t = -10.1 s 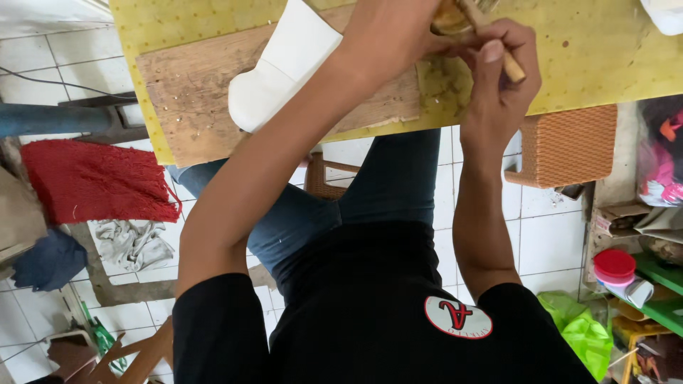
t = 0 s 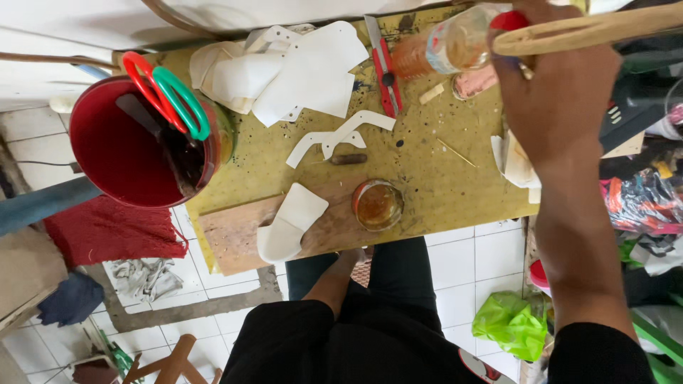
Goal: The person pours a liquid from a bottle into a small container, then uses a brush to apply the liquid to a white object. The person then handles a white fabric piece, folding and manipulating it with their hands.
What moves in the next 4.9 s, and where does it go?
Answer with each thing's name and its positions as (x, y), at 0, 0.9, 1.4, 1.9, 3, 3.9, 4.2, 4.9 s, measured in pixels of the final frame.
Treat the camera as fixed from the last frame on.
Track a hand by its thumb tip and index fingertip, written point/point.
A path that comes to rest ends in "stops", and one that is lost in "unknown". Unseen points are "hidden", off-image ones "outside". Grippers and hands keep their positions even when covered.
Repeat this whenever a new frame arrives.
white fabric shoe piece: (290, 223) (290, 223) (290, 223) (295, 237) (342, 240) (345, 283) (332, 275) (331, 244)
wooden-handled brush: (592, 29) (422, 211) (377, 259) hidden (365, 298) (423, 279) (411, 284) (446, 251)
small round glue container with orange label: (378, 204) (378, 204) (378, 204) hidden (387, 228) stops
left hand: (350, 231)/(372, 243) (368, 241)/(375, 227) (293, 306)/(291, 305) (298, 307)/(287, 300) (337, 287)/(337, 280) (336, 314)/(339, 320) (333, 325)/(335, 327) (333, 282)/(332, 281)

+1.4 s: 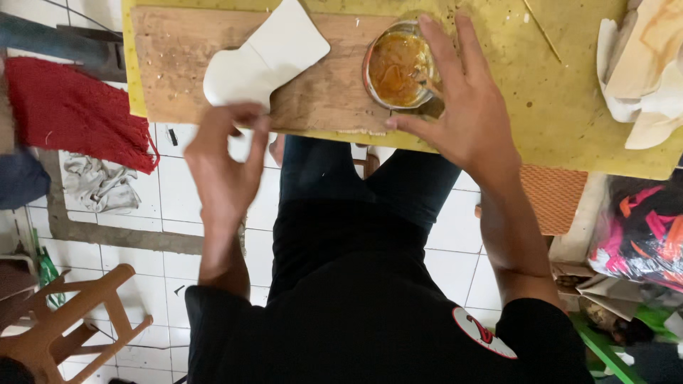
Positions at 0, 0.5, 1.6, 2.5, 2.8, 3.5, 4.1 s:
white fabric shoe piece: (264, 61) (298, 81) (361, 119) (356, 146) (341, 124) (348, 105) (352, 100)
wooden-handled brush: (429, 84) hidden (383, 173) (512, 112) (499, 96) (568, 72) (551, 24)
small round glue container with orange label: (401, 67) hidden (462, 27) stops
left hand: (270, 134)/(266, 131) (277, 143)/(262, 120) (347, 136)/(350, 122) (343, 121)/(348, 114) (333, 127)/(337, 118) (346, 105)/(344, 100) (369, 93)/(353, 84)

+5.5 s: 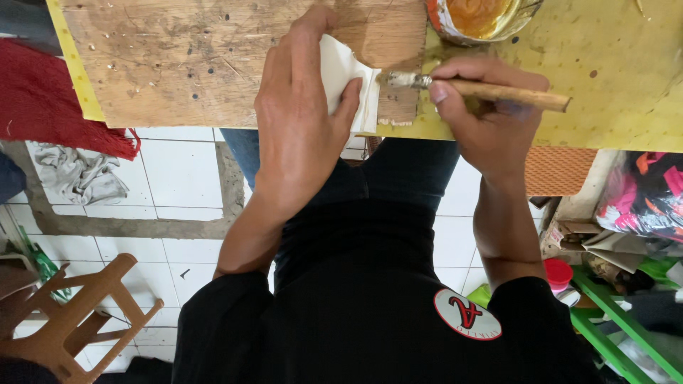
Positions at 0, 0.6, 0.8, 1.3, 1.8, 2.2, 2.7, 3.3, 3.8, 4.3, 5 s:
wooden-handled brush: (472, 90) (464, 112) (473, 108) (481, 85) (622, 20) (600, 68) (481, 118) (468, 119) (484, 93) (471, 101) (473, 89)
right hand: (437, 84)/(438, 81) (423, 112)/(425, 110) (430, 106)/(433, 100) (441, 80)/(444, 75) (572, 5)/(556, 53) (620, 41)/(608, 69) (436, 122)/(435, 119) (422, 122)/(421, 122) (441, 93)/(437, 91) (427, 102)/(429, 101) (430, 85)/(431, 82)

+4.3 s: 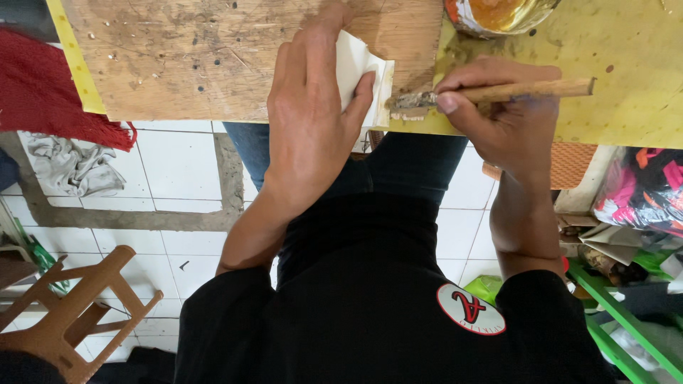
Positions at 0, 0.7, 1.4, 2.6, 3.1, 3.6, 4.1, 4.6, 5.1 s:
white fabric shoe piece: (361, 78) (360, 77) (360, 77) (358, 78) (356, 86) (345, 95) (344, 92) (344, 86) (332, 101)
wooden-handled brush: (489, 94) (491, 82) (483, 97) (499, 70) (567, 90) (606, 17) (592, 87) (445, 164) (638, 44)
left hand: (363, 72)/(346, 19) (362, 72)/(344, 17) (361, 70)/(344, 17) (361, 70)/(344, 15) (364, 80)/(355, 38) (352, 92)/(360, 89) (345, 107)/(360, 82) (347, 101)/(363, 78) (335, 100)/(349, 93)
right hand: (442, 95)/(444, 93) (447, 77)/(448, 74) (440, 97)/(438, 96) (463, 64)/(462, 62) (542, 76)/(535, 76) (585, 7)/(583, 34) (631, 59)/(601, 85) (422, 161)/(423, 150) (631, 47)/(604, 60)

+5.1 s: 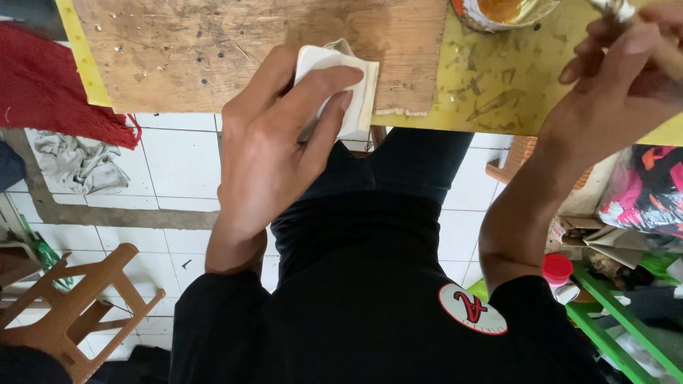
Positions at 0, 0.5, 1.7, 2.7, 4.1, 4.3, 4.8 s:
white fabric shoe piece: (337, 91) (310, 148) (317, 85) (320, 77) (321, 78) (321, 78) (329, 81)
wooden-handled brush: (646, 37) (580, 32) (588, 6) stops
left hand: (341, 91)/(354, 83) (321, 152)/(346, 145) (273, 74)/(268, 59) (274, 69)/(301, 62) (292, 64)/(300, 62) (288, 63)/(312, 51) (298, 73)/(321, 47)
right hand: (639, 40)/(611, 54) (596, 93)/(646, 53) (379, 91)/(375, 61) (367, 80)/(349, 77) (367, 88)/(330, 66) (363, 91)/(327, 67) (354, 89)/(318, 69)

